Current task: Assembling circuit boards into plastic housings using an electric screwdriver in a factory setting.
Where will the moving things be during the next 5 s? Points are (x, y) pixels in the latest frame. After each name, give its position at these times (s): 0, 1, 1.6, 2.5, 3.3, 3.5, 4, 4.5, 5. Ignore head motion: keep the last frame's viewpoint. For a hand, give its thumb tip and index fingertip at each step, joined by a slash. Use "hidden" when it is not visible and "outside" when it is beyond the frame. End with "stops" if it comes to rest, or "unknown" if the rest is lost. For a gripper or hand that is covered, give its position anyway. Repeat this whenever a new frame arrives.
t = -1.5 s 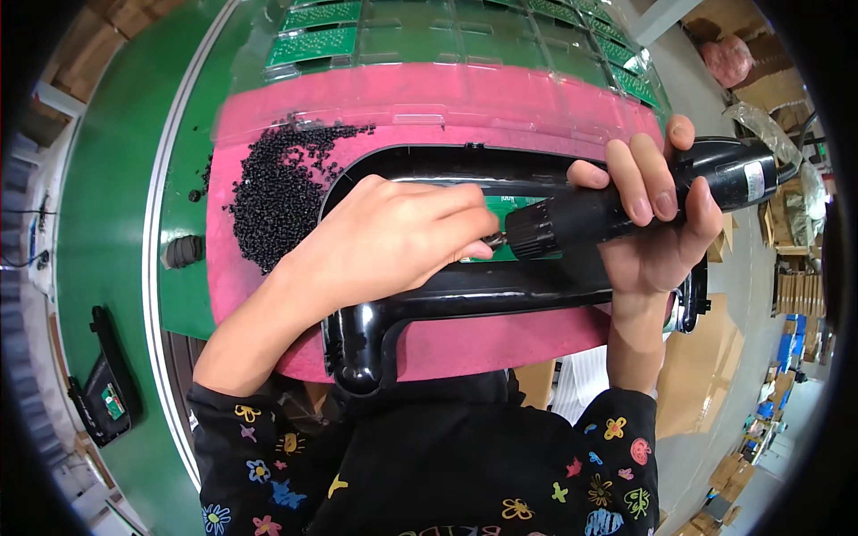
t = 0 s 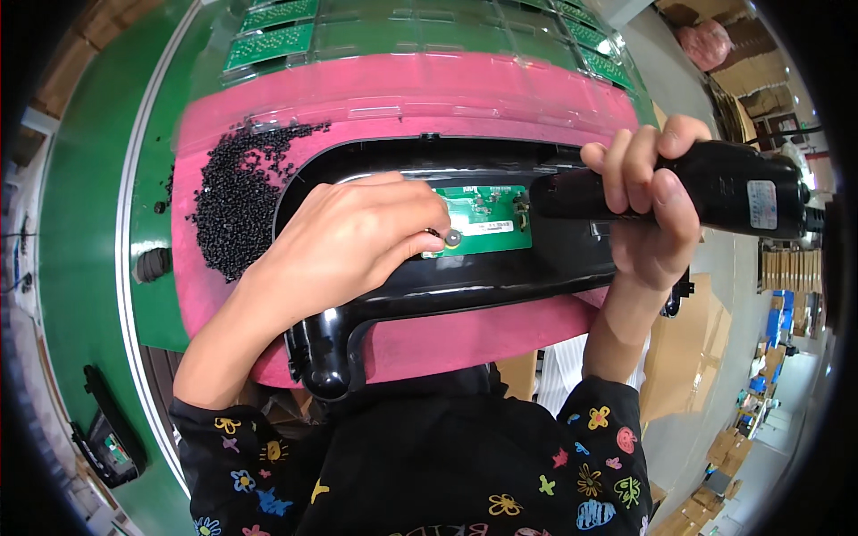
black electric screwdriver: (670, 190) (633, 130) (598, 230) (582, 154) (532, 115) (558, 179) (582, 209) (603, 202) (557, 175)
left hand: (432, 245)/(429, 227) (425, 225)/(425, 212) (431, 222)/(433, 208) (416, 218)/(405, 208) (408, 214)/(398, 204) (407, 213)/(398, 205) (418, 225)/(419, 209) (310, 128)/(309, 111) (291, 156)/(284, 151)
right hand: (656, 181)/(666, 130) (567, 136)/(572, 100) (695, 294)/(730, 174) (515, 159)/(537, 103) (450, 132)/(462, 104) (549, 173)/(549, 124) (699, 227)/(685, 174) (582, 234)/(574, 155) (422, 247)/(441, 197)

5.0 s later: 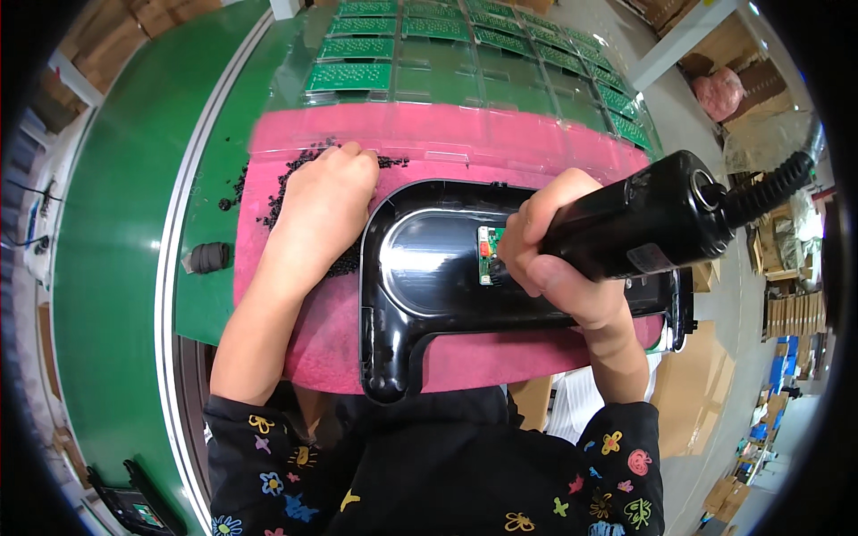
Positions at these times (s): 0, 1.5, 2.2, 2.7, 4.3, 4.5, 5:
black electric screwdriver: (617, 225) (676, 294) (700, 258) (685, 244) (636, 175) stops
black plastic housing with circuit board: (516, 265) (516, 265) (516, 265) (516, 265) (160, 105) (105, 128) (83, 291)
white foam sheet: (574, 402) (574, 402) (574, 402) (574, 402) (750, 416) (667, 417) (658, 405)
left hand: (364, 183)/(358, 178) (504, 286)/(512, 258) (465, 289)/(496, 238) (469, 286)/(500, 240) (112, 191)/(106, 178) (81, 252)/(82, 230) (50, 259)/(52, 256)
right hand: (516, 272)/(533, 235) (723, 332)/(723, 275) (664, 257)/(668, 224) (640, 251)/(648, 221) (724, 355)/(718, 340) (663, 344)/(669, 343) (604, 363)/(606, 360)

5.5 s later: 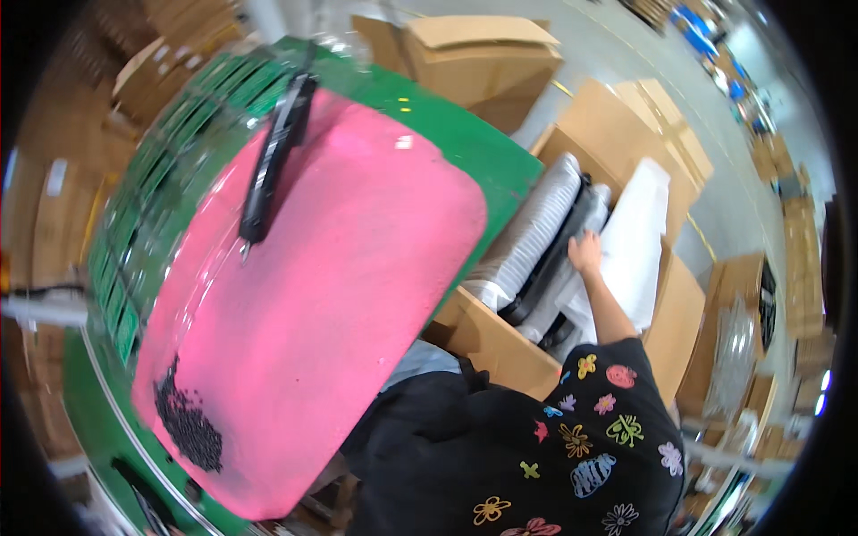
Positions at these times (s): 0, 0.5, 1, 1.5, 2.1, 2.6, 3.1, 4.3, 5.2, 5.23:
black plastic housing: hidden hidden hidden (645, 135) (327, 241) (334, 267) (324, 267) (326, 286) stops
green circuit board: hidden hidden (94, 208) (94, 208) (94, 208) (146, 181) (109, 218) (94, 411) (143, 361) (143, 362)
white foam sheet: (630, 255) (503, 298) stops
right hand: (570, 238)/(585, 228) (544, 248)/(573, 233) (523, 226)/(557, 203) (674, 175)/(689, 136) (306, 180)/(256, 197) (196, 167)/(180, 165) (171, 163)/(139, 165) (261, 293)/(217, 241) (307, 291)/(259, 255) (307, 291)/(259, 256)

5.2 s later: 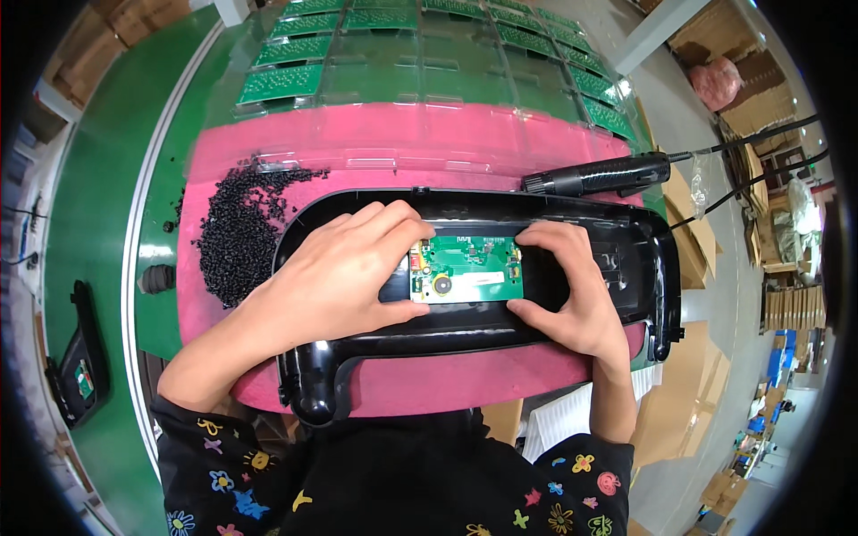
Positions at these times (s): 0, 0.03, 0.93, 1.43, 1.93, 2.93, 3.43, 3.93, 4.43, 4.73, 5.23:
green circuit board: (466, 269) (464, 270) (461, 266) (460, 265) (460, 263) (467, 259) (456, 250) (459, 242) (461, 237) stops
left hand: (410, 303)/(426, 236) (409, 304)/(424, 237) (407, 308)/(423, 236) (406, 308)/(423, 232) (408, 303)/(421, 230) (414, 298)/(428, 221) (400, 281)/(412, 213) (401, 274)/(414, 206) (400, 276)/(418, 196) (409, 214)/(410, 132) (281, 197)/(297, 165)
right hand: (518, 304)/(527, 240) (518, 305)/(526, 241) (516, 303)/(519, 238) (516, 302)/(518, 232) (521, 297)/(525, 232) (512, 300)/(529, 230) (508, 281)/(522, 216) (511, 272)/(523, 207) (505, 265)/(519, 192) (432, 427)/(403, 423) (637, 125)/(645, 89)

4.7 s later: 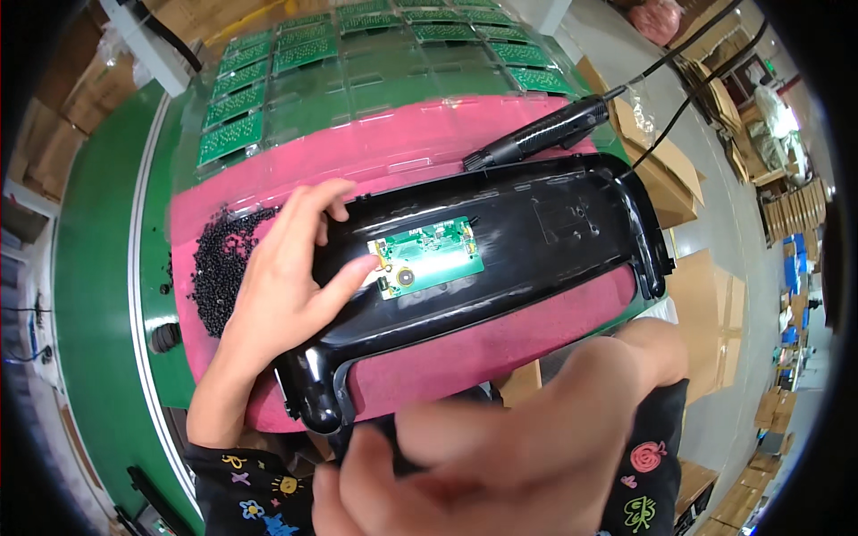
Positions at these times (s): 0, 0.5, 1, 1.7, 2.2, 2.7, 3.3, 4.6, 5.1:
black electric screwdriver: (540, 134) (540, 134) (517, 96) (481, 179) (512, 198) (516, 219) (531, 235) (553, 168) (544, 178)
left hand: (367, 262)/(348, 186) (252, 263)/(258, 230) (256, 238)/(261, 229) (362, 270)/(362, 251) (363, 264)/(359, 251) (372, 276)/(369, 257) (375, 290)/(368, 272) (297, 354)/(297, 353) (350, 283)/(373, 258)
right hand: (411, 465)/(381, 476) (577, 111)/(581, 70) (548, 57)/(570, 40) (557, 129)/(513, 94) (624, 182)/(585, 113) (640, 218)/(595, 136) (642, 274)/(593, 172) (523, 169)/(519, 126) (502, 182)/(510, 135)

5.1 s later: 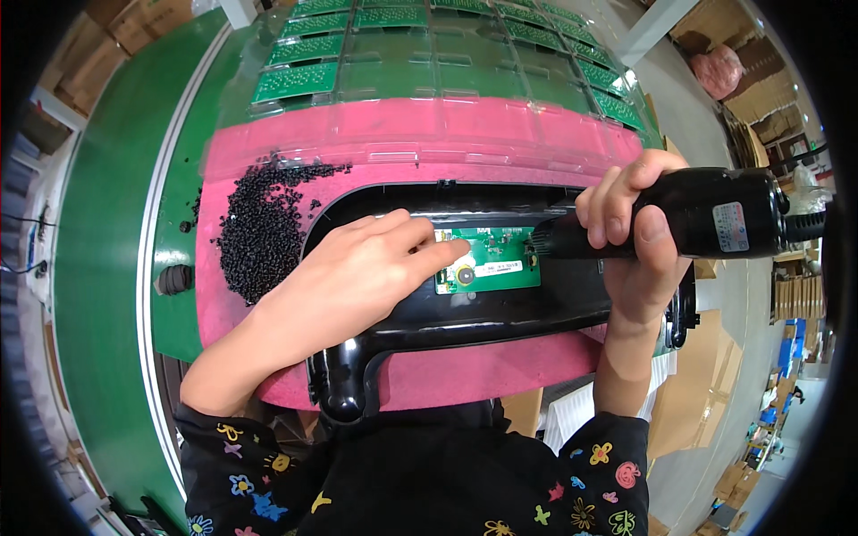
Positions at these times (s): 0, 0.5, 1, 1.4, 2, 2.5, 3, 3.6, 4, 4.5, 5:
black electric screwdriver: (664, 218) (662, 192) (650, 249) (628, 287) (623, 295) (616, 259) (599, 259) (582, 181) (636, 268) (631, 283) (610, 269)
left hand: (415, 270)/(448, 249) (407, 265)/(457, 248) (434, 263)/(460, 245) (459, 284)/(476, 249) (462, 289)/(468, 277) (433, 219)/(429, 216) (436, 222)/(426, 215) (432, 246)/(428, 233) (448, 259)/(448, 245) (449, 262)/(449, 246) (447, 255)/(434, 250)
right hand: (631, 210)/(640, 168) (591, 185)/(596, 161) (608, 281)/(601, 228) (695, 349)/(700, 261) (694, 363)/(701, 270) (619, 282)/(637, 207) (579, 276)/(605, 206) (477, 202)/(496, 158) (690, 279)/(673, 215) (691, 323)/(686, 249) (576, 298)/(590, 212)

